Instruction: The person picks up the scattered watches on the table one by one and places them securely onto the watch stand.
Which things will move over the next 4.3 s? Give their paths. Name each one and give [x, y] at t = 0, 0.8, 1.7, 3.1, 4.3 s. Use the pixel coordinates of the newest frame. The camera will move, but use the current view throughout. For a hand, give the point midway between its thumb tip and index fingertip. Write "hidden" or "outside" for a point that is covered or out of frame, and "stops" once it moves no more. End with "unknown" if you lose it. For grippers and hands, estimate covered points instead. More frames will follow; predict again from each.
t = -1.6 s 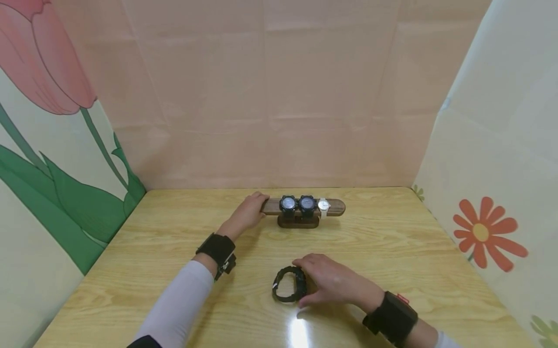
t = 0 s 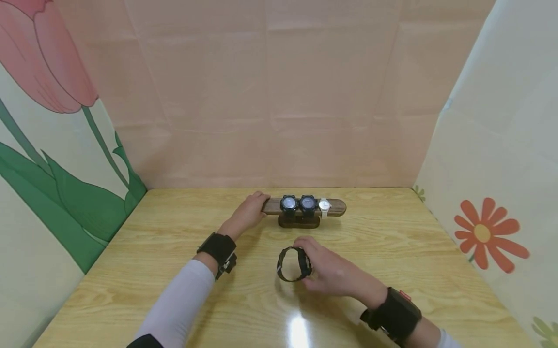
black wristwatch with dark face: [294, 264] [299, 252] [295, 238] [284, 235] [258, 229]
left hand: [283, 205] [283, 205] [301, 216] [299, 231] [276, 225]
right hand: [312, 263] [310, 250] [309, 235] [312, 231] [349, 210]

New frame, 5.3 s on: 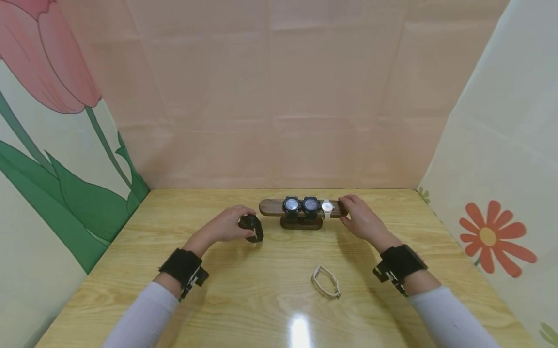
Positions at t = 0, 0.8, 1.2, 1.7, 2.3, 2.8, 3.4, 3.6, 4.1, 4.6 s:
black wristwatch with dark face: [251, 227] [251, 214] [253, 211] [257, 210] [262, 209] [264, 208] [266, 208] [267, 208] stops
left hand: [269, 223] [269, 210] [272, 208] [276, 206] [281, 206] [283, 205] [285, 205] stops

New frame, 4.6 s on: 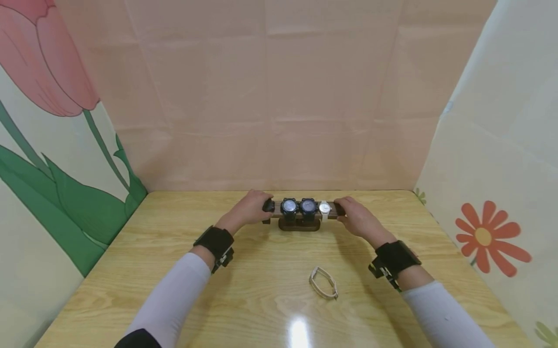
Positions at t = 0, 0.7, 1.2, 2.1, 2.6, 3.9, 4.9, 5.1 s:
left hand: [287, 206] [290, 206] [292, 206] [293, 206] [293, 206] [303, 211] [326, 248] [329, 257]

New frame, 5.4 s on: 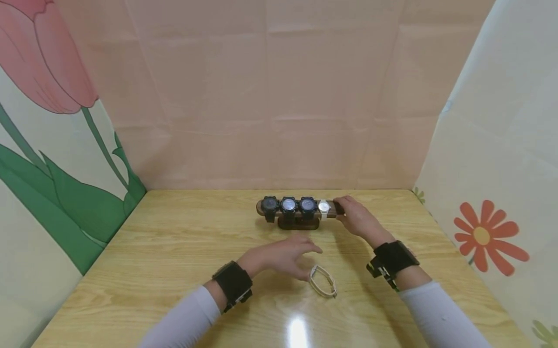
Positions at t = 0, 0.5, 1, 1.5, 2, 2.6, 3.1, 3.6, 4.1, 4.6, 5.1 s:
slim cream-strap wristwatch: [323, 281] [323, 281] [323, 281] [323, 281] [322, 277] [319, 268] [319, 266] [310, 257] [308, 250] stops
left hand: [330, 265] [333, 273] [332, 277] [332, 280] [332, 276] [330, 269] [330, 266] [326, 258] [323, 253] stops
right hand: [350, 209] [350, 209] [350, 209] [350, 209] [350, 209] [350, 209] [353, 208] [326, 240] [316, 253] stops

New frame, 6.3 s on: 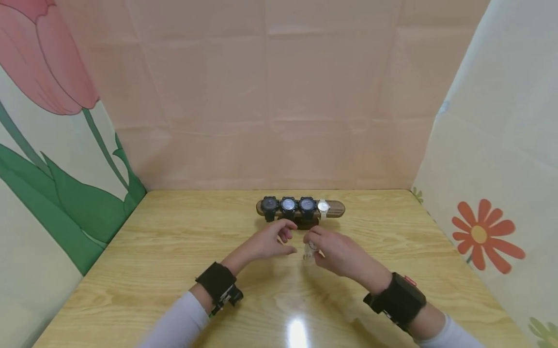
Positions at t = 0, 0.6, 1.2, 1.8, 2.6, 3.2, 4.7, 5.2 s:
slim cream-strap wristwatch: [310, 251] [315, 246] [324, 241] [335, 235] [347, 227] [351, 217] [341, 210] [338, 209]
left hand: [311, 239] [291, 221] [278, 211] [273, 208] [276, 208] stops
right hand: [325, 250] [331, 245] [339, 239] [351, 233] [363, 223] [366, 214] [354, 209] [352, 209]

